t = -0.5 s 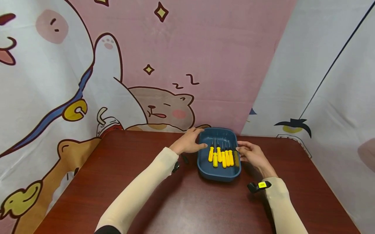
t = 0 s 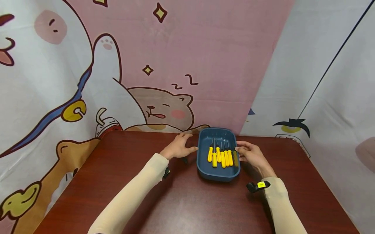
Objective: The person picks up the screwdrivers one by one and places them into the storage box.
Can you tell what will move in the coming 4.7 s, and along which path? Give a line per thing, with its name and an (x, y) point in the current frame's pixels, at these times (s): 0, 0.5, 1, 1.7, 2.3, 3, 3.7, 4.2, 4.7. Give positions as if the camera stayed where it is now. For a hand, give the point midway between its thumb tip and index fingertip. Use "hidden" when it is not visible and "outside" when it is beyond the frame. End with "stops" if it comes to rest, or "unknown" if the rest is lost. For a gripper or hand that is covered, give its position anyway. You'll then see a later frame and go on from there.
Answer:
small screwdriver with dark green handle: (185, 160) (185, 160) (184, 158) (182, 160) (181, 159) (184, 144) (190, 138) (196, 134) (202, 132)
left hand: (198, 141) (189, 146) (186, 154) (187, 156) (185, 154) (186, 151) (193, 144) (200, 140) (204, 138)

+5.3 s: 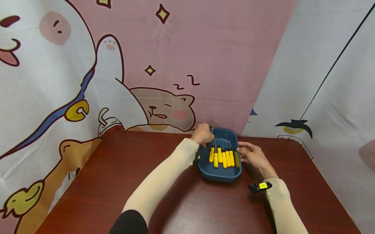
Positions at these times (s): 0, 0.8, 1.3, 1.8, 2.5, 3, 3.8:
left hand: (215, 136) (218, 138) (219, 140) (220, 142) (220, 142) (220, 142) (221, 139)

